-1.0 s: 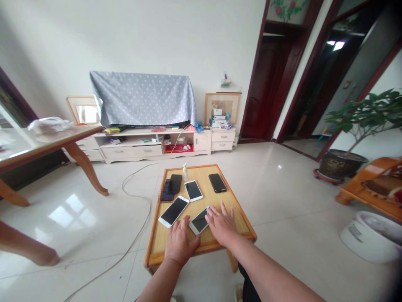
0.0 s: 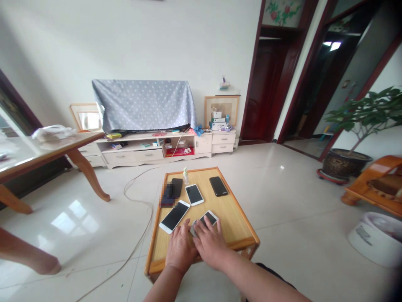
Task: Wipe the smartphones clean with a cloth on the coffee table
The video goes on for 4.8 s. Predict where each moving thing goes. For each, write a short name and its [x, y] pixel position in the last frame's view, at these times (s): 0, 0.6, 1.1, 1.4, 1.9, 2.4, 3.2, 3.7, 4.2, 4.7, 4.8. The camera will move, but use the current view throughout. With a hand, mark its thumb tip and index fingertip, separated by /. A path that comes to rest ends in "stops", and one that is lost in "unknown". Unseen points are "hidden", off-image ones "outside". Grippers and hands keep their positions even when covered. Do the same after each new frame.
small white wiping cloth: [194, 227] [205, 214] [209, 213] [201, 220] [214, 216] [211, 221] [195, 228] [202, 226] [204, 227] [207, 220] [208, 217]
left hand: [194, 239]/[190, 220] [197, 239]/[191, 220] [198, 240]/[191, 220] [197, 240]/[191, 221] [199, 239]/[193, 222] [199, 239]/[193, 222] [196, 238]/[192, 221] [198, 239]/[192, 222] [200, 239]/[196, 226] [201, 238]/[199, 227] [202, 237]/[200, 228]
right hand: [197, 231]/[195, 220] [203, 223]/[200, 216] [205, 220]/[204, 212] [203, 230]/[199, 221] [213, 229]/[210, 221] [210, 230]/[206, 226] [198, 232]/[195, 222] [204, 235]/[200, 225] [207, 239]/[202, 228] [213, 236]/[204, 226] [214, 232]/[205, 224]

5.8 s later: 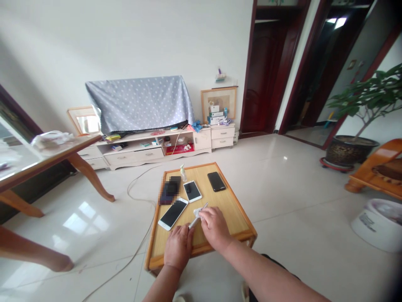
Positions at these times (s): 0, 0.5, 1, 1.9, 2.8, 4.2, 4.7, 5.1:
small white wiping cloth: [198, 213] [203, 204] [203, 205] [195, 213] [205, 208] [208, 216] [208, 215] [204, 214]
left hand: [191, 231]/[192, 229] [190, 230]/[192, 229] [190, 230]/[191, 229] [190, 230]/[191, 231] [184, 222]/[183, 230] [197, 236]/[192, 226] stops
right hand: [204, 219]/[197, 216] [205, 210]/[200, 207] [204, 207]/[199, 205] [196, 217]/[190, 216] [203, 207]/[203, 210] [207, 210]/[210, 217] [211, 211]/[209, 211] [210, 214]/[205, 213]

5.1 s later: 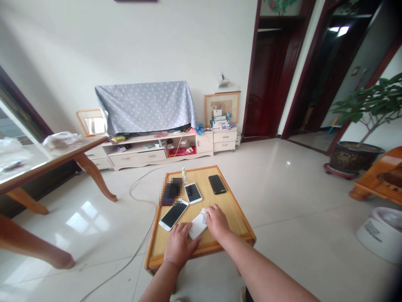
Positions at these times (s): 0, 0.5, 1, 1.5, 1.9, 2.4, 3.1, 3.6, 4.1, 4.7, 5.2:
small white wiping cloth: [204, 215] [199, 219] [196, 222] [197, 217] [197, 214] [200, 208] [198, 223] [202, 217] [198, 214] [193, 216] [207, 210]
left hand: [198, 237]/[194, 225] [194, 238]/[188, 221] [191, 241]/[184, 221] [190, 239]/[185, 221] [191, 239]/[184, 221] [191, 239]/[185, 220] [193, 239]/[188, 223] [192, 239]/[188, 223] [190, 239]/[185, 221] [190, 240]/[185, 223] [193, 239]/[188, 223]
right hand: [209, 215]/[205, 214] [203, 228]/[199, 219] [197, 231]/[195, 221] [198, 226]/[198, 219] [197, 222]/[196, 216] [199, 219]/[198, 213] [202, 232]/[199, 224] [201, 228]/[199, 223] [196, 224]/[195, 219] [195, 226]/[194, 219] [211, 221]/[207, 213]

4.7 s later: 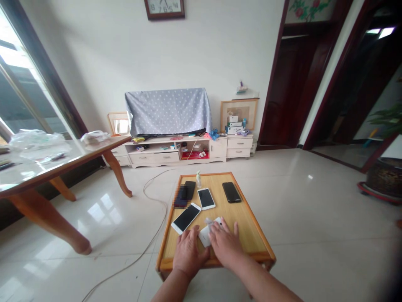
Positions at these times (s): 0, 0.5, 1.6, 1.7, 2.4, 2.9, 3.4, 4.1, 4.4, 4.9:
white smartphone: [211, 232] [213, 231] [215, 230] [215, 230] [213, 231] [212, 231] [211, 232] [214, 230] [213, 227] [222, 219]
small white wiping cloth: [209, 222] [223, 218] [206, 234] [206, 234] [219, 224] [216, 218] [216, 217] [209, 226] [210, 222] [232, 214]
left hand: [204, 248]/[200, 228] [207, 247]/[203, 229] [207, 246]/[203, 230] [207, 246]/[203, 230] [207, 247]/[204, 232] [206, 246]/[202, 229] [206, 246]/[201, 227] [208, 243]/[201, 226] [211, 237]/[200, 225] [219, 222]/[215, 211]
right hand: [210, 233]/[208, 225] [226, 231]/[222, 221] [215, 238]/[213, 240] [214, 239]/[210, 240] [227, 220]/[222, 213] [212, 230]/[212, 221] [210, 226]/[211, 218] [212, 248]/[205, 231] [212, 234]/[206, 227] [228, 212]/[222, 209]

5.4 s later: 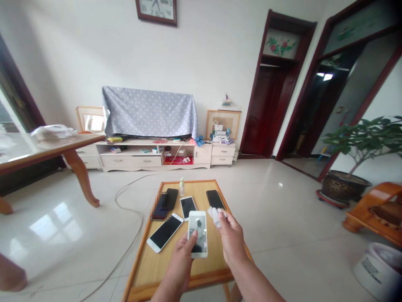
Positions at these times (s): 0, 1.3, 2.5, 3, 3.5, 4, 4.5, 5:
white smartphone: [197, 234] [184, 232] [187, 234] [184, 254] outside outside outside outside
small white wiping cloth: [215, 216] [179, 231] [184, 227] [178, 260] outside hidden hidden outside
left hand: [198, 232]/[202, 227] [164, 233]/[192, 228] [177, 230]/[192, 227] [171, 240]/[196, 236] outside outside outside outside
right hand: [220, 213]/[215, 210] [177, 266]/[175, 237] [190, 257]/[178, 238] [191, 264]/[182, 258] outside unknown

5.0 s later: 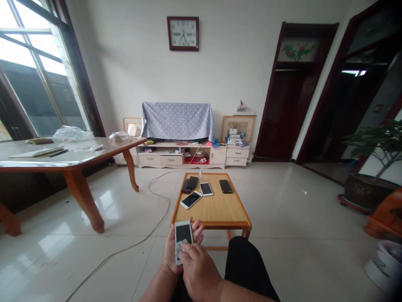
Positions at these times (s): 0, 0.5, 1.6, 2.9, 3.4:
small white wiping cloth: [182, 247] [179, 232] [176, 240] [179, 244] [185, 240]
right hand: [185, 264]/[178, 257] [175, 259]/[176, 240] [166, 269]/[172, 242] [170, 275]/[175, 246] [178, 270]/[182, 244]

